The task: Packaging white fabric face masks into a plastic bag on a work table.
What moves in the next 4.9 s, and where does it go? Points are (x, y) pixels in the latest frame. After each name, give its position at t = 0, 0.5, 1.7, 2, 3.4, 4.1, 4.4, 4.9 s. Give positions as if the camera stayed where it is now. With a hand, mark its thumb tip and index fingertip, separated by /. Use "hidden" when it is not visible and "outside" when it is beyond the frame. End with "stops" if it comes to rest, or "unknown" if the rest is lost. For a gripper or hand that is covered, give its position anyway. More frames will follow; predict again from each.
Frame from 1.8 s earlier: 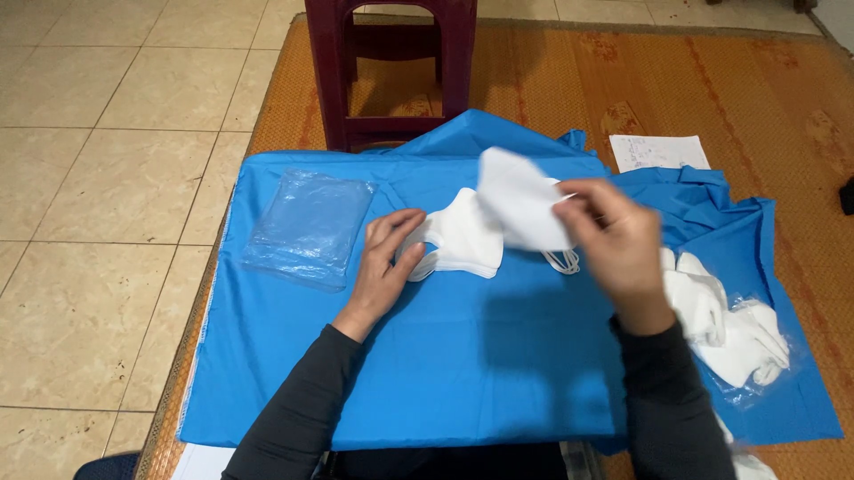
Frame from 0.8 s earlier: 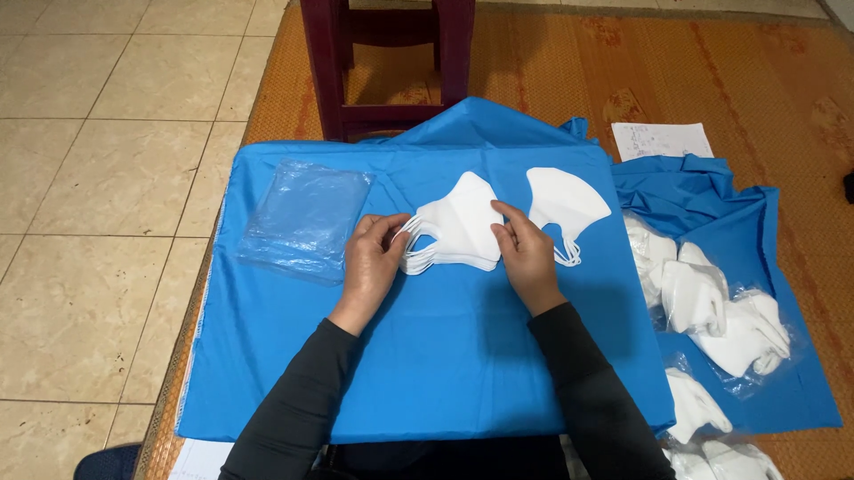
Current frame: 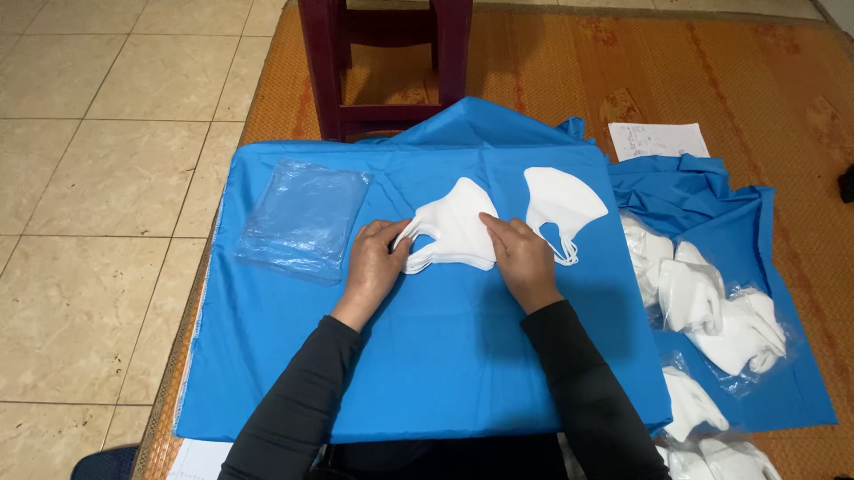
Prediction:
white fabric face mask: (563, 199) (563, 199) (559, 196) (562, 189) (459, 216) stops
left hand: (410, 242)/(413, 221) (416, 228)/(400, 210) (416, 227)/(401, 212) (416, 229)/(401, 211) (406, 229)/(404, 207) (405, 240)/(410, 218) (416, 233)/(402, 209) (417, 227)/(400, 207)
right hand: (494, 230)/(484, 215) (565, 205)/(566, 187) (586, 203)/(593, 195) (597, 187)/(600, 187) (495, 228)/(491, 205) (494, 232)/(485, 219) (554, 202)/(552, 182) (574, 208)/(592, 170)

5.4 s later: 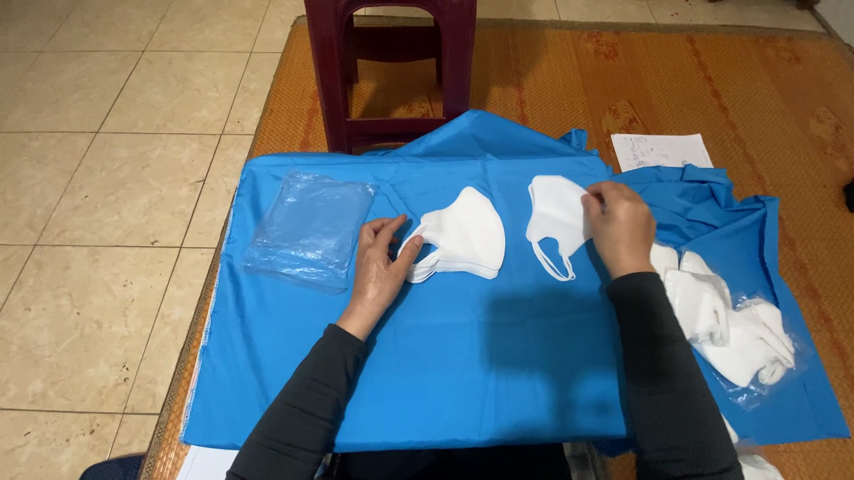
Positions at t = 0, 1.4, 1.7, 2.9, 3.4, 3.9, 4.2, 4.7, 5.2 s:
white fabric face mask: (560, 209) (468, 223) (467, 227) (469, 227) (469, 227) (469, 227) hidden hidden hidden
white fabric face mask: hidden (562, 215) (562, 215) (562, 215) (558, 216) (577, 210) (497, 216) (470, 215) (468, 222)
left hand: (420, 241)/(404, 219) (413, 242)/(413, 219) (416, 244)/(415, 218) (421, 241)/(408, 210) (419, 239)/(411, 210) (419, 242)/(416, 214) (438, 267)/(412, 200) (408, 235)/(399, 203) (411, 238)/(407, 209)
right hand: (587, 197)/(593, 193) (507, 228)/(505, 204) (500, 228)/(493, 206) (570, 221)/(590, 183) (571, 222)/(584, 205) (602, 189)/(596, 184) (540, 211)/(535, 197) (513, 224)/(519, 198) (506, 230)/(506, 207)

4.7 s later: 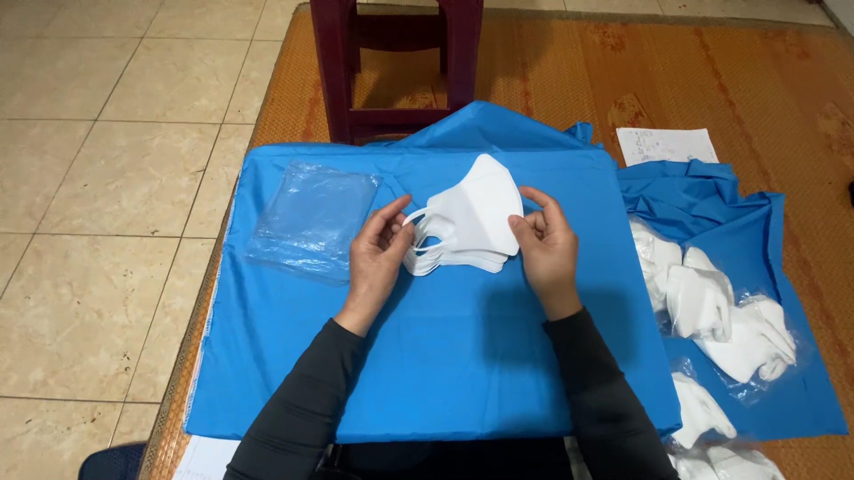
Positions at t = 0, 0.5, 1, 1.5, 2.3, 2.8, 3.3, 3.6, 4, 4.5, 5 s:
stack of white face masks: (470, 255) (470, 255) (474, 229) (486, 227) (489, 225) (492, 230) (482, 253) (487, 252) (494, 253) stops
left hand: (412, 228)/(403, 195) (415, 231)/(411, 202) (426, 232)/(409, 202) (468, 214)/(440, 193) (482, 227)/(461, 208) (470, 254)/(457, 190) (462, 283)/(454, 243) (472, 284)/(457, 232) (467, 281)/(461, 237) (470, 282)/(461, 244) (461, 279)/(448, 243)
right hand: (518, 218)/(525, 192) (511, 224)/(511, 201) (501, 226)/(526, 198) (487, 236)/(515, 199) (489, 238)/(520, 197) (482, 255)/(506, 191) (480, 280)/(489, 218) (484, 289)/(492, 222) (482, 289)/(484, 227) (482, 292)/(491, 224) (512, 251)/(532, 203)

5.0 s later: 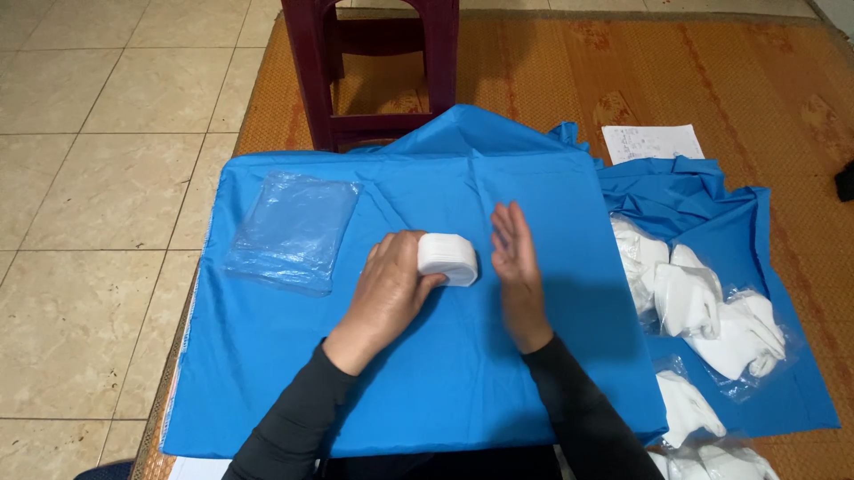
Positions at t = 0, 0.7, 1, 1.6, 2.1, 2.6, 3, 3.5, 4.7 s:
stack of white face masks: (444, 259) (443, 265) (453, 279) (445, 297) (444, 297) (443, 295) (440, 288) (436, 285) (433, 272)
clear plastic bag: (294, 231) (294, 231) (294, 231) (294, 231) (336, 212) (423, 211) (423, 213) (424, 210) (417, 212)
left hand: (444, 280)/(429, 245) (434, 301)/(423, 244) (399, 320)/(401, 279) (277, 273)/(287, 232) (306, 242)/(313, 212) (391, 252)/(401, 219) (411, 240)/(398, 240) (412, 233)/(400, 234) (417, 256)/(401, 243)
right hand: (492, 251)/(513, 202) (461, 276)/(464, 239) (476, 276)/(471, 247) (459, 294)/(456, 279) (457, 297)/(453, 279) (458, 294)/(451, 271) (451, 285)/(447, 260) (451, 279)/(437, 252) (441, 282)/(440, 241)

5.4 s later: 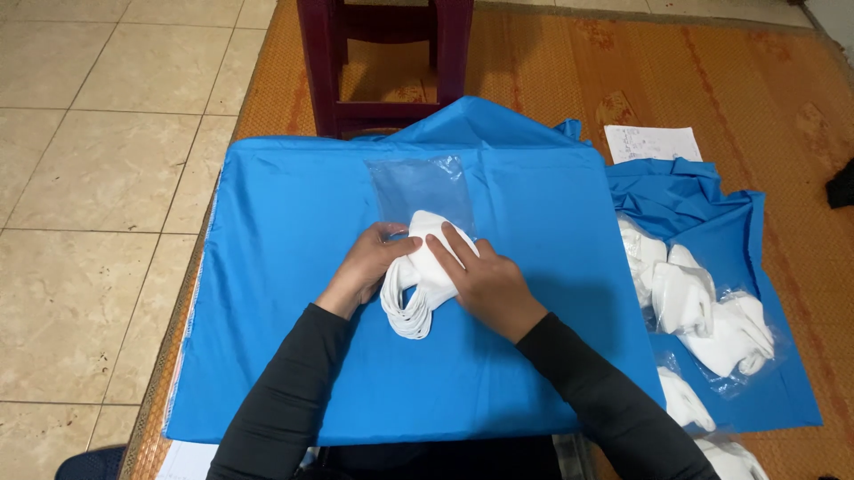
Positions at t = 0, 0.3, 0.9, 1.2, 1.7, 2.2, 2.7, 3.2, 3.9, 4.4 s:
stack of white face masks: (435, 260) (432, 251) (432, 218) (425, 211) (426, 207) (418, 193) (427, 201) stops
left hand: (420, 238)/(406, 229) (401, 230)/(406, 231) (394, 242)/(395, 190) (389, 234)/(386, 186) (386, 259)/(389, 196) (396, 271)/(403, 201) (390, 265)/(394, 202) (423, 262)/(440, 231) (412, 265)/(401, 248) (409, 237)/(413, 202)
right hand: (480, 269)/(428, 237) (471, 247)/(431, 227) (466, 226)/(432, 190) (450, 218)/(418, 191) (444, 224)/(416, 187) (426, 214)/(399, 177) (447, 241)/(423, 189) (449, 250)/(441, 221) (449, 261)/(451, 227) (419, 295)/(421, 265)

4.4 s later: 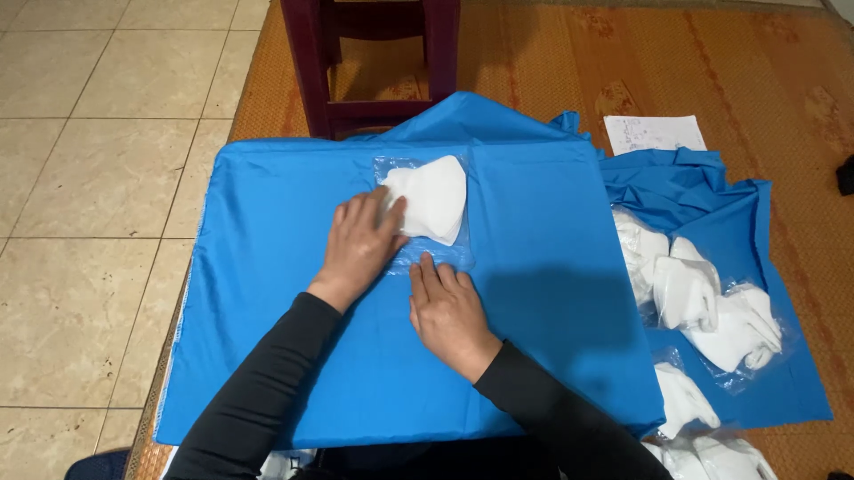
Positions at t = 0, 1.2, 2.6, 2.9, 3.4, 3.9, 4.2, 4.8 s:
stack of white face masks: (424, 200) (429, 211) (431, 209) (430, 211) (442, 228) (771, 256) (831, 388) (678, 449)
clear plastic bag: (423, 213) (426, 221) (430, 209) (427, 211) (439, 229) (768, 256) (831, 388) (678, 449)
left hand: (402, 237)/(404, 201) (404, 254)/(399, 252) (402, 238)/(394, 236) (407, 241)/(373, 202) (426, 255)/(429, 234) (423, 252)/(421, 227) (424, 253)/(427, 232) (424, 251)/(431, 232)
right hand: (412, 296)/(412, 265) (480, 295)/(451, 268) (468, 239)/(465, 237) (468, 240)/(467, 236) (496, 233)/(499, 206) (769, 300)/(801, 281) (850, 441)/outside (674, 439)/(689, 435)

